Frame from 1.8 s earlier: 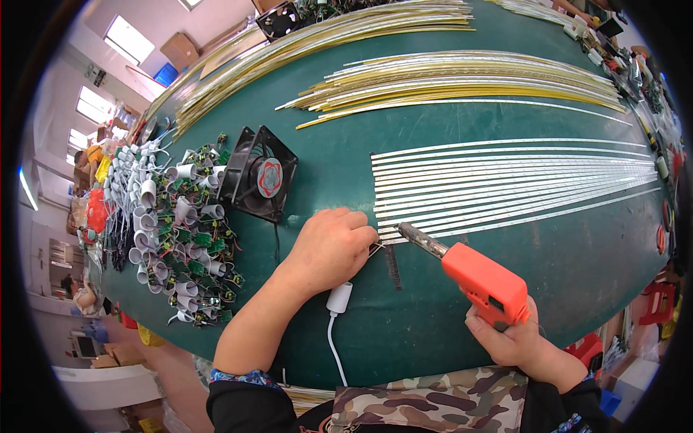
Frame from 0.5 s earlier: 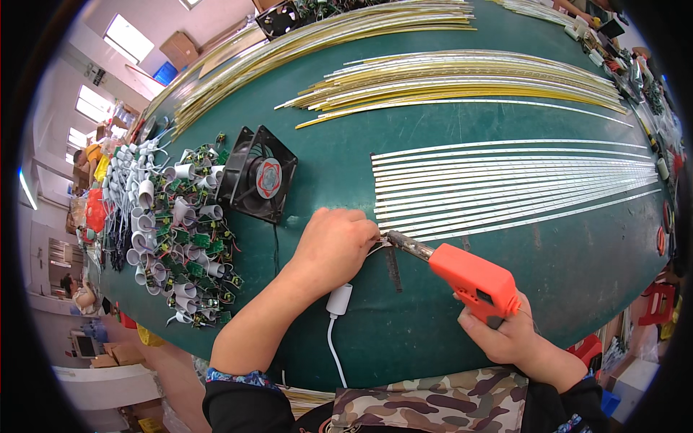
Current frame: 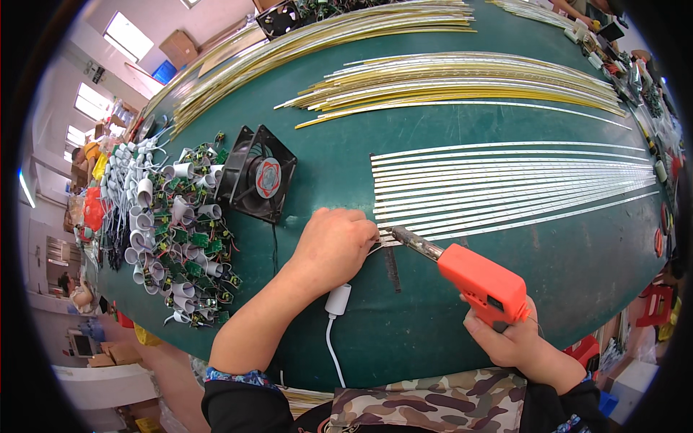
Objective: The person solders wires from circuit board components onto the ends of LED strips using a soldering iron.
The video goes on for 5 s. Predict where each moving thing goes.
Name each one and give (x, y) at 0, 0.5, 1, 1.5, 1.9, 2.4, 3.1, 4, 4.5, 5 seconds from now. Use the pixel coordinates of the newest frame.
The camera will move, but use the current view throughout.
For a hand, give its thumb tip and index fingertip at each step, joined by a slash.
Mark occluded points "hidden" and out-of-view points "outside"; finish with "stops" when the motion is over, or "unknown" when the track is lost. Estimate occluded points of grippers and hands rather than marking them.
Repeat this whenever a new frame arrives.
orange soldering gun: (481, 281) (483, 281) (486, 282) (487, 281) (476, 279) (469, 282) (477, 283) (533, 256) (536, 262) (538, 259)
white socket with circuit board and cable: hidden hidden hidden hidden hidden hidden hidden hidden (185, 290) (129, 298)
left hand: (367, 240)/(366, 240) (368, 240)/(367, 239) (359, 244)/(366, 231) (369, 243)/(371, 237) (369, 246)/(375, 242) (368, 249)/(373, 243) (369, 248)/(374, 241) (197, 332)/(193, 326) (190, 301)/(176, 289) (98, 315)/(92, 309)
right hand: (464, 326)/(470, 294) (467, 326)/(473, 294) (471, 328)/(478, 294) (471, 325)/(477, 291) (463, 322)/(470, 286) (457, 323)/(465, 288) (463, 326)/(470, 289) (513, 296)/(519, 261) (516, 305)/(526, 266) (517, 303)/(527, 262)

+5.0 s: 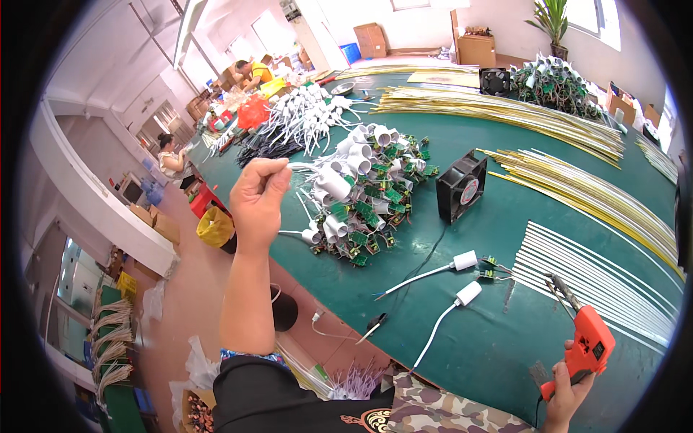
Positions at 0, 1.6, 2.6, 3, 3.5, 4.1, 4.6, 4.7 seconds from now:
orange soldering gun: (590, 340) (597, 315) (602, 334) (610, 315) (628, 320) (624, 327) (617, 326) (618, 326)
white socket with circuit board and cable: (468, 293) (468, 293) (468, 293) (468, 293) (468, 293) (468, 293) (493, 327) (496, 344)
white socket with circuit board and cable: (465, 261) (465, 261) (465, 261) (465, 261) (465, 261) (465, 261) (451, 294) (447, 302)
white socket with circuit board and cable: (332, 183) (523, 357) (528, 370) (511, 355) (493, 329) hidden hidden hidden
long thin LED strip: (588, 326) (588, 326) (588, 326) (588, 326) (588, 326) (588, 326) (587, 326) (580, 341)
left hand: (286, 169)/(283, 161) (543, 322)/(566, 306) (561, 338)/(572, 338) (552, 346)/(559, 338) (539, 309)/(538, 308) (486, 229)/(488, 226) (482, 300)/(481, 296) (476, 311)/(477, 308)
right hand: (563, 366)/(583, 341) (563, 333)/(605, 298) (558, 345)/(574, 323) (573, 333)/(588, 315) (588, 332)/(597, 327) (582, 346)/(594, 332) (575, 346)/(591, 327) (576, 346)/(592, 327)

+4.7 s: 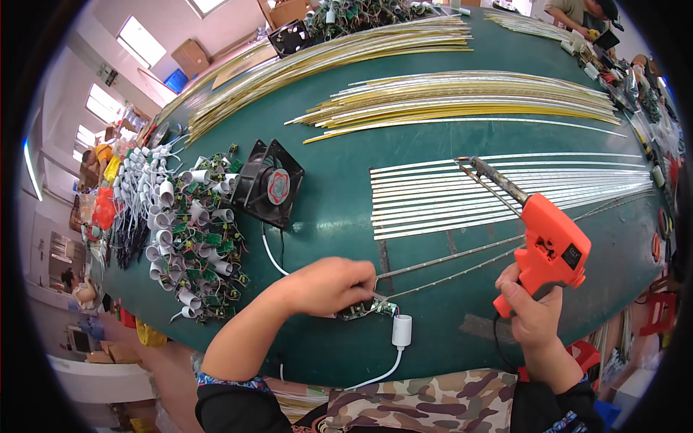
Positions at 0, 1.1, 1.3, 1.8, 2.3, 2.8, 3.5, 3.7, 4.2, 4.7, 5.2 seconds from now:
orange soldering gun: (553, 237) (461, 278) (458, 279) (468, 281) (472, 279) (475, 275) (459, 273) (455, 276) (471, 277) (476, 276) (466, 274)
left hand: (364, 302)/(362, 298) (357, 254)/(367, 244) (357, 253)/(367, 243) (359, 252)/(367, 244) (357, 252)/(367, 243) (355, 250)/(353, 243) (358, 251)/(368, 242) stops
right hand: (504, 286)/(516, 252) (450, 315)/(452, 285) (447, 315)/(450, 282) (454, 318)/(458, 286) (456, 317)/(463, 283) (460, 314)/(467, 281) (449, 312)/(454, 280) (445, 313)/(449, 280) (457, 316)/(460, 284) (460, 316)/(466, 283) (455, 314)/(460, 279)

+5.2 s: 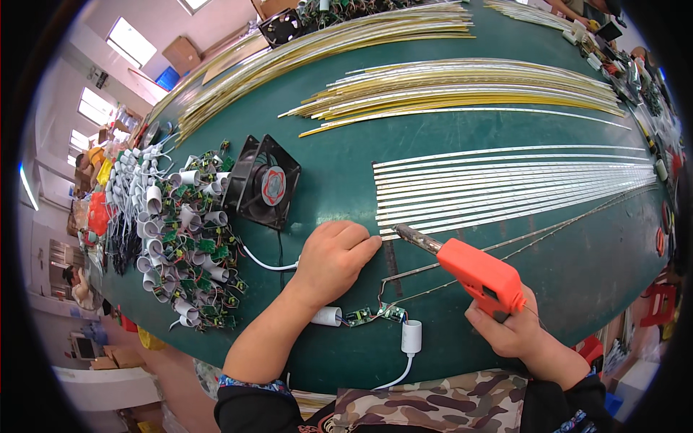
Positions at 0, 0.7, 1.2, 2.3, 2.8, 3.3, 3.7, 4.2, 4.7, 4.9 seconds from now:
orange soldering gun: (480, 275) (473, 276) (471, 280) (489, 282) (514, 283) (560, 255) (563, 243) (586, 244) (484, 280) (453, 346)
white socket with circuit board and cable: (412, 337) (412, 337) (412, 337) (412, 337) (412, 337) (431, 367) stops
white socket with circuit board and cable: hidden hidden hidden (303, 259) (320, 288) (341, 320) (359, 347) (359, 347) (359, 347) hidden
white socket with circuit board and cable: hidden hidden hidden hidden hidden hidden hidden (183, 306) (419, 339) (413, 348)
long thin LED strip: (520, 250) (520, 250) (520, 250) (520, 250) (520, 250) (518, 292) (573, 261) stops
long thin LED strip: (520, 238) (520, 238) (520, 238) (520, 238) (520, 238) (516, 283) (573, 258) stops
long thin LED strip: (520, 214) (520, 214) (520, 214) (525, 213) (538, 230) (514, 283) (573, 255) stops
left hand: (365, 250)/(377, 241) (368, 250)/(377, 241) (369, 249)/(377, 241) (366, 249)/(378, 238) (365, 287)/(370, 271) (417, 367)/(418, 339) (227, 318)/(217, 304) (218, 302)/(209, 288) (431, 270)/(446, 266) (443, 260)/(450, 268)
right hand: (468, 317)/(473, 280) (462, 316)/(468, 280) (462, 317)/(468, 278) (473, 323)/(482, 289) (494, 322)/(503, 293) (538, 294)/(548, 255) (544, 284)/(552, 245) (566, 282)/(557, 247) (463, 298)/(526, 227) (454, 319)/(472, 297)

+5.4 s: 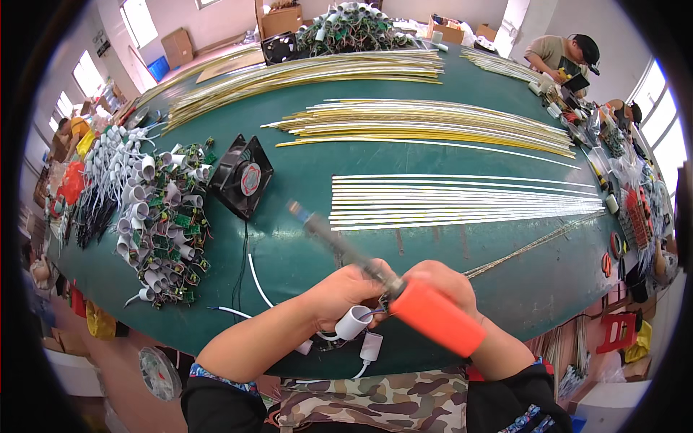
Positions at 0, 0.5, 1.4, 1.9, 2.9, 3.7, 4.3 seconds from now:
orange soldering gun: (433, 315) (455, 277) (412, 293) (423, 279) (419, 280) (440, 243) (451, 241)
white socket with circuit board and cable: (353, 323) (364, 317) (373, 314) (373, 316) (387, 309) (387, 315) (387, 320)
left hand: (389, 277)/(390, 287) (382, 262)/(383, 269) (390, 261)/(388, 263) (385, 263)/(381, 267) (382, 279)/(374, 269) (392, 289)/(392, 280) (393, 271)/(393, 275)
right hand: (402, 306)/(401, 272) (408, 290)/(429, 261) (396, 308)/(435, 252) (399, 303)/(441, 244) (397, 299)/(444, 252) (408, 289)/(421, 261) (418, 288)/(432, 246)

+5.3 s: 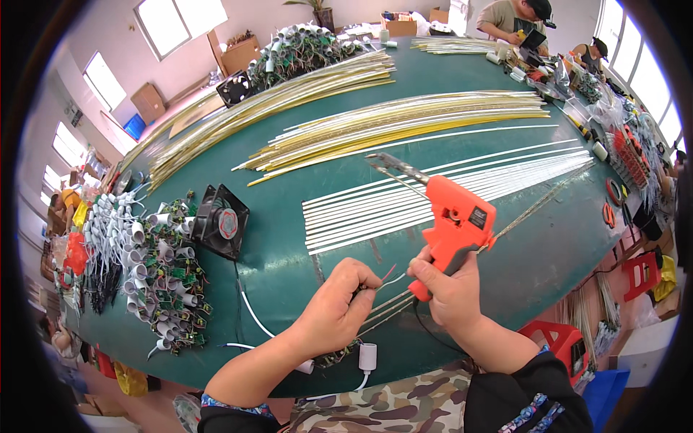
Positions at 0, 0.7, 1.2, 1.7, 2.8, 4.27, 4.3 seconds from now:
orange soldering gun: (459, 218) (459, 221) (409, 257) (387, 275) (391, 274) (382, 270) (382, 270)
left hand: (375, 298)/(375, 285) (292, 272)/(291, 267) (300, 267)/(307, 258) (304, 268)/(309, 259) (303, 269)/(308, 259) (298, 264)/(306, 257) (298, 264)/(307, 257)
right hand: (415, 263)/(428, 248) (437, 271)/(441, 228) (399, 294)/(396, 263) (382, 307)/(379, 272) (387, 310)/(384, 272) (380, 305)/(377, 270) (380, 305)/(377, 270)

